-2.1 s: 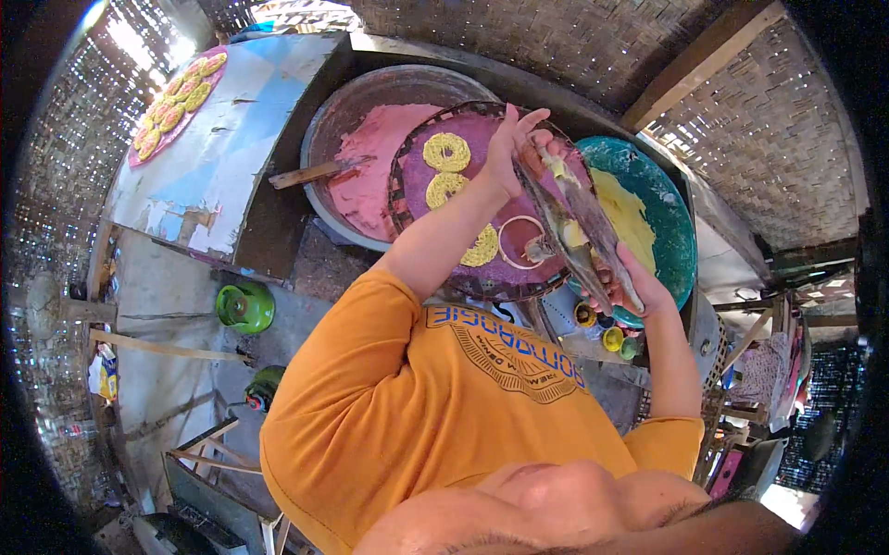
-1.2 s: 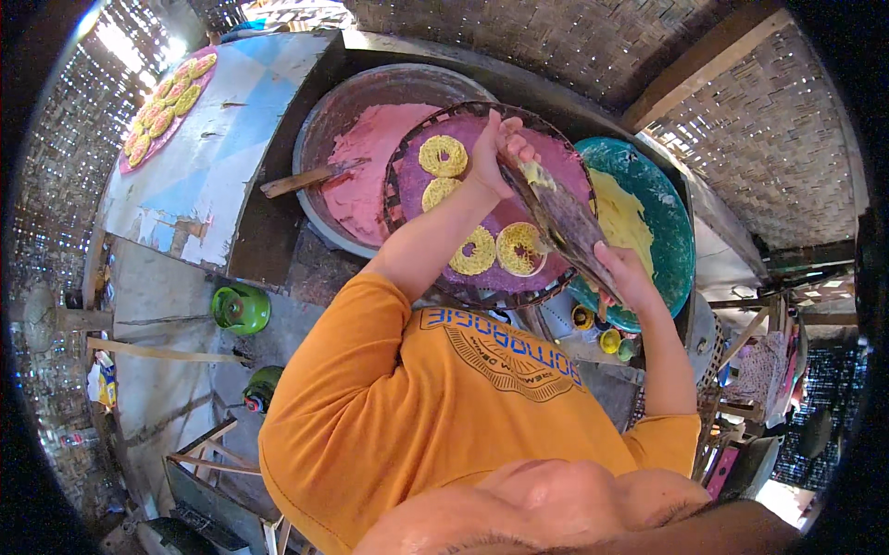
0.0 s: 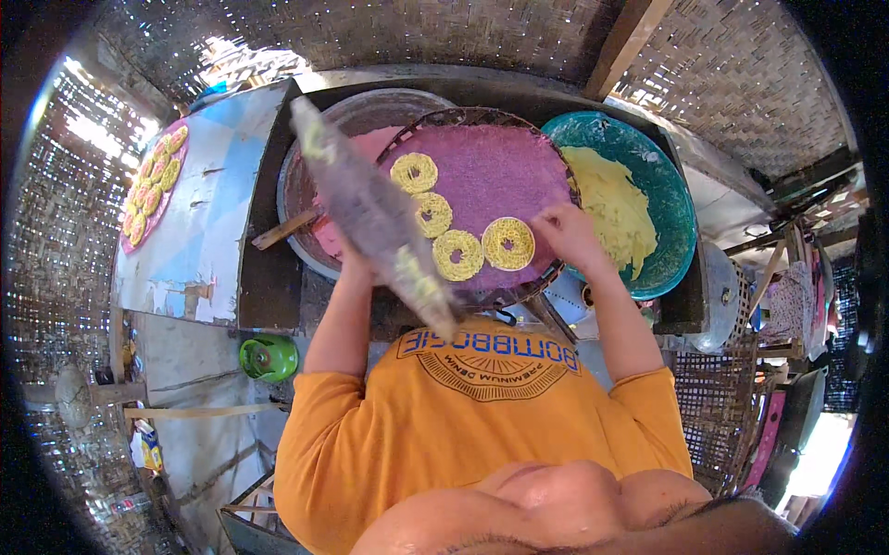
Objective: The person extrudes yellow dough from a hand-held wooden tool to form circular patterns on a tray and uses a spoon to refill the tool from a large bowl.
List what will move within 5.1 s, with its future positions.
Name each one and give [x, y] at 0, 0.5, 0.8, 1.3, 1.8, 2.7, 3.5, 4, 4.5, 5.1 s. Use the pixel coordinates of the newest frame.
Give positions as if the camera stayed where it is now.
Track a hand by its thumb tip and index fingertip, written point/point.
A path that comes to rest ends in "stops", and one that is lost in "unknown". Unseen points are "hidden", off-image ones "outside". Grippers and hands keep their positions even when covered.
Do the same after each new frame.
wooden dough press barrel with metal nozzle: [378, 229] [311, 277] [313, 268] [306, 274] [319, 273] [510, 232] [259, 249] [191, 319] [182, 366] [171, 378]
wooden plunger with white piston: [369, 215] [275, 273] [280, 270] [272, 276] [283, 269] [603, 249] [419, 182] [232, 238] [208, 266] [194, 283]
thin white ring mold: [508, 243] [510, 245] [510, 229] [482, 201] stops
wooden-handled dough spatula: hidden hidden hidden hidden hidden hidden [614, 272] [644, 262] [639, 258] [648, 267]
left hand: [355, 201]/[379, 185] [270, 244]/[292, 221] [275, 244]/[296, 222] [271, 251]/[289, 232] [287, 244]/[300, 225] [475, 242]/[467, 226] [241, 250]/[264, 207] [169, 307]/[176, 286] [160, 341]/[160, 319] [148, 360]/[147, 336]
right hand: [533, 222]/[538, 220] [539, 237]/[544, 238] [539, 224]/[545, 226] [509, 194]/[517, 194] [508, 187]/[521, 190] [584, 261]/[611, 202] [600, 204]/[612, 193] [651, 264]/[648, 262] [629, 262]/[624, 258] [636, 272]/[643, 277]

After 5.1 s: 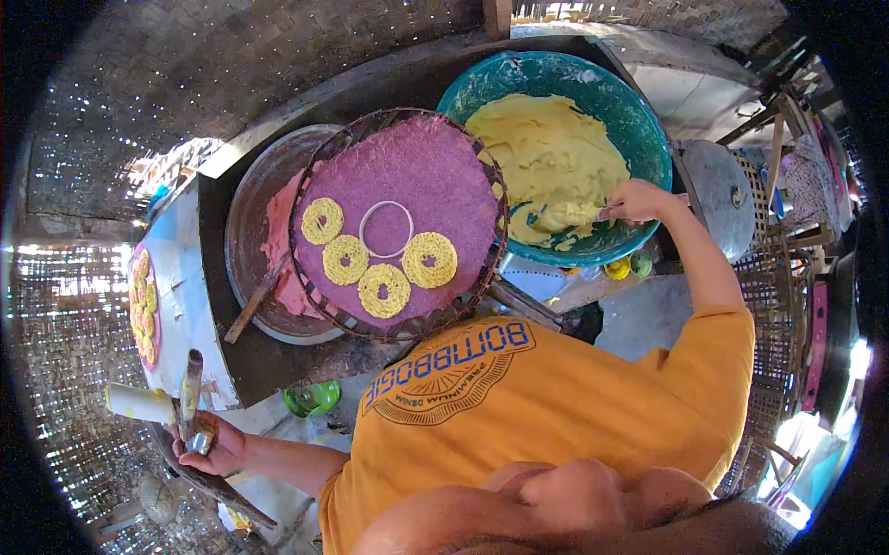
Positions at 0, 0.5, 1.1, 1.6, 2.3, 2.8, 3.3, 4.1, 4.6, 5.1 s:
wooden dough press barrel with metal nozzle: [201, 472] [194, 457] [189, 454] [261, 328] [299, 294] [278, 306] [266, 310] [294, 306] [254, 284] [275, 280]
wooden plunger with white piston: [189, 400] [195, 384] [225, 375] [307, 335] hidden hidden [304, 329] [310, 316] [314, 308] [328, 306]
wooden-handled dough spatula: [618, 211] [604, 207] [607, 213] [497, 243] [269, 509] [240, 504] [231, 494] [234, 428] [195, 422] [289, 328]
left hand: [183, 466]/[175, 450] [178, 452]/[168, 432] [186, 446]/[175, 431] [269, 330]/[258, 313] [303, 300]/[280, 271] [283, 309]/[259, 282] [272, 304]/[260, 278] [292, 312]/[273, 289] [266, 283]/[250, 256] [277, 282]/[258, 254]
right hand: [606, 220]/[619, 221] [589, 216]/[587, 211] [606, 215]/[603, 214] [571, 237]/[549, 183] [304, 374]/[259, 375] [312, 357]/[269, 367] [306, 338]/[259, 353] [286, 337]/[282, 324] [279, 297]/[258, 281] [347, 267]/[342, 251]

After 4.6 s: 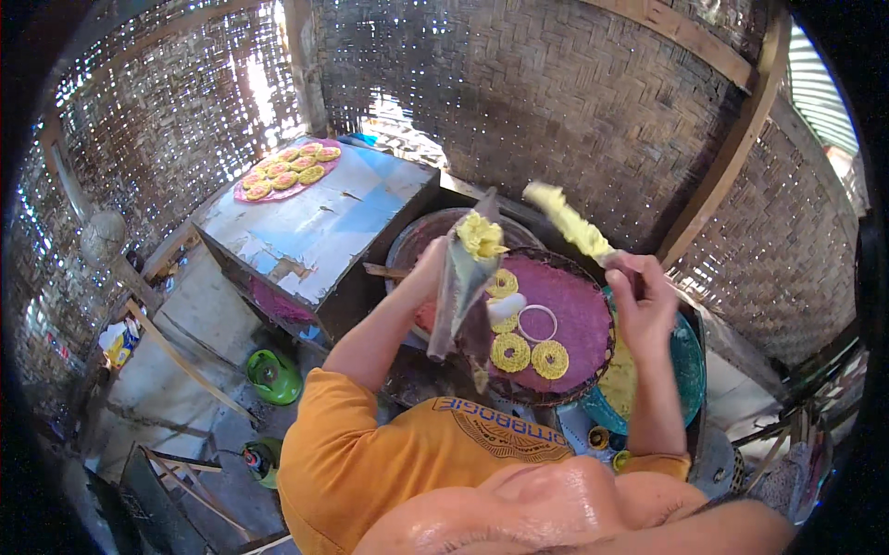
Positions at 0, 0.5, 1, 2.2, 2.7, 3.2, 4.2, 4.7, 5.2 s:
wooden dough press barrel with metal nozzle: [467, 264] [498, 276] [506, 283] [446, 223] [413, 216] [503, 206] [520, 296] [545, 275] [560, 310]
wooden plunger with white piston: [482, 316] [508, 321] [513, 338] [460, 330] [435, 310] [535, 320] [556, 273] [609, 255] [598, 287]
wooden-handled dough spatula: [607, 257] [589, 290] [580, 287] [548, 338] [660, 357] [630, 417] stops
left hand: [481, 272]/[482, 250] [503, 278]/[504, 255] [512, 282]/[513, 264] [436, 246]/[449, 247] [405, 229]/[417, 229] [495, 239]/[510, 229] [524, 321]/[532, 291] [527, 253]/[566, 199] [546, 221]/[564, 212]
right hand: [604, 275]/[608, 262] [580, 305]/[587, 296] [571, 299]/[583, 290] [549, 343]/[552, 333] [659, 370]/[664, 364] [622, 331]/[537, 309] [542, 335]/[560, 283] [624, 330]/[572, 328] [634, 315]/[587, 342]

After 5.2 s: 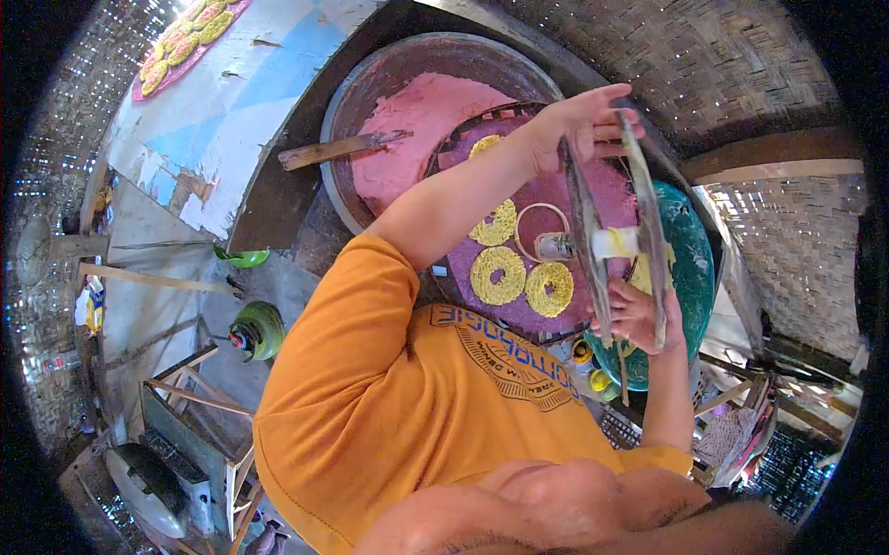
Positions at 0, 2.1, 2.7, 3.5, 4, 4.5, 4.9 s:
wooden dough press barrel with metal nozzle: [583, 243] [450, 162] [345, 174] [337, 181] [352, 203] [363, 214] [481, 224]
wooden plunger with white piston: [647, 233] [451, 146] [303, 170] [293, 170] [309, 181] [321, 191] [531, 227]
thin white ring mold: [543, 232] [543, 232] [559, 216] [529, 283] stops
left hand: [598, 102]/[627, 89] [484, 143]/[488, 137] [363, 157]/[372, 146] [361, 159]/[373, 146] [360, 177]/[373, 161] [363, 188]/[378, 169] [485, 234]/[492, 191]
right hand: [677, 288]/[606, 283] [584, 220]/[574, 204] [591, 227]/[593, 230] [612, 298]/[617, 302] [574, 339]/[589, 326] [473, 327]/[497, 325] [546, 298]/[490, 278]

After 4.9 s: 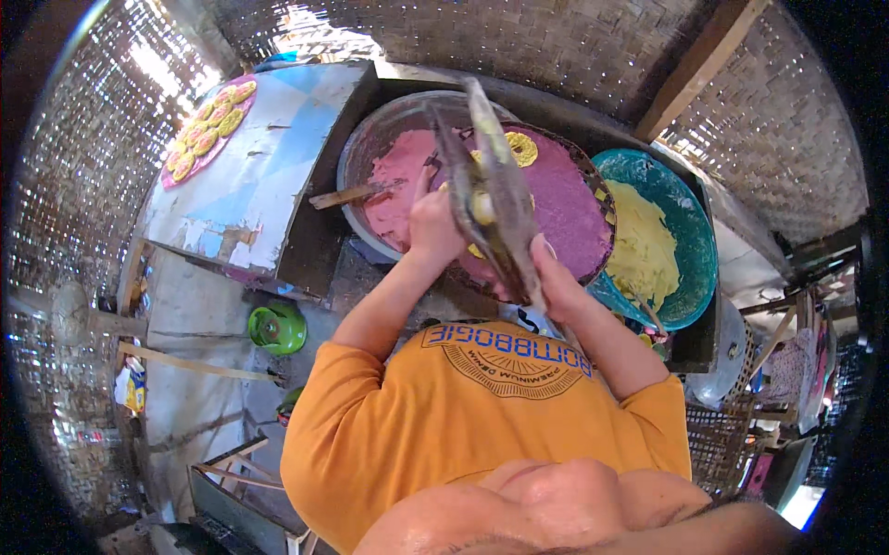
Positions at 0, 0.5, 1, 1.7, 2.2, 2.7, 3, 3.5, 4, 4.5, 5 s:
wooden dough press barrel with metal nozzle: [469, 205] [541, 247] [543, 250] [556, 252] [531, 201] [446, 209] [384, 238] [378, 242] stops
wooden plunger with white piston: [506, 194] [579, 230] [564, 230] [570, 240] [541, 195] [453, 197] [363, 219] [354, 227] [348, 226] [344, 231] [352, 228]
thin white ring mold: [534, 261] [534, 261] [534, 261] [534, 261] [534, 261] [534, 261] [530, 261] [545, 238] [558, 224] stops
left hand: [476, 215]/[470, 180] [465, 117]/[521, 131] [465, 138]/[497, 159] [485, 146]/[502, 176] [442, 117]/[495, 126] [455, 189]/[460, 174] [372, 196]/[385, 185] [359, 201]/[369, 189] [358, 203]/[365, 190] [360, 210]/[364, 196] [364, 210]/[367, 196]
right hand: [536, 237]/[492, 249] [613, 248]/[575, 264] [601, 247]/[582, 284] [604, 258]/[606, 294] [579, 237]/[577, 243] [552, 244]/[556, 233] [556, 258]/[564, 261] [572, 243]/[576, 247] [579, 228]/[584, 232] [592, 275]/[603, 267] [564, 313]/[579, 299]

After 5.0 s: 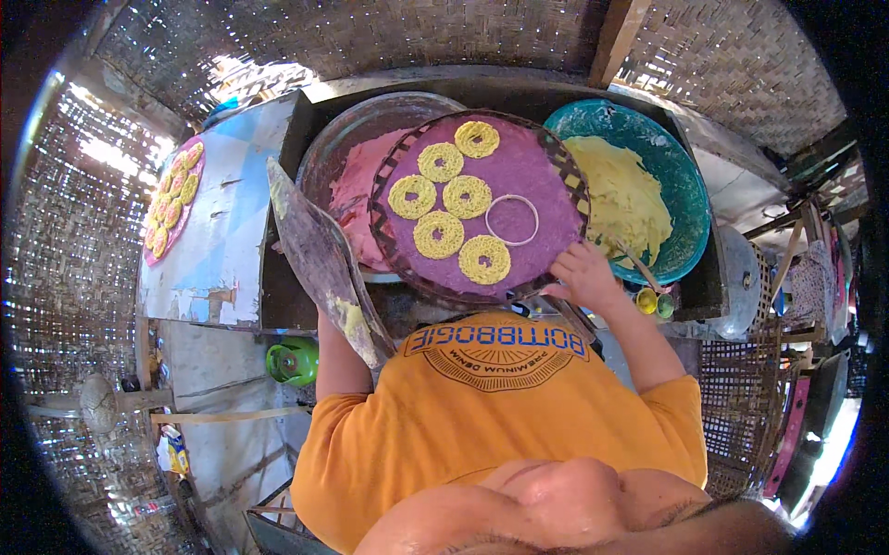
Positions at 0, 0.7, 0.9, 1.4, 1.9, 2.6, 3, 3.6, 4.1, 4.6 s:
wooden dough press barrel with metal nozzle: [342, 266] [338, 268] [340, 267] [342, 266] [344, 266] [489, 204] [398, 186] [254, 219] [215, 279] [206, 310]
wooden plunger with white piston: [320, 261] [314, 265] [316, 266] [319, 264] [321, 262] [534, 221] [702, 177] [384, 152] [253, 192] [228, 217]
thin white ring mold: [513, 219] [489, 226] [494, 225] [507, 209] stops
wooden-handled dough spatula: [639, 266] [639, 266] [639, 266] [639, 266] [639, 266] [639, 266] [639, 266] [642, 269] [681, 229] [660, 239]
left hand: [325, 241]/[325, 226] [329, 247]/[325, 230] [330, 248]/[326, 231] [314, 249]/[321, 236] [326, 242]/[328, 227] [464, 207]/[456, 190] [411, 166]/[431, 151] [248, 211]/[269, 179] [199, 266]/[199, 229] [184, 302]/[192, 274]
right hand: [548, 291]/[560, 274] [511, 212]/[528, 216] [517, 212]/[530, 215] [531, 203]/[541, 206] [531, 187]/[548, 190] [500, 231]/[495, 189] [772, 156]/[799, 143] [624, 258]/[632, 250] [680, 241]/[674, 237] [653, 252]/[643, 246]

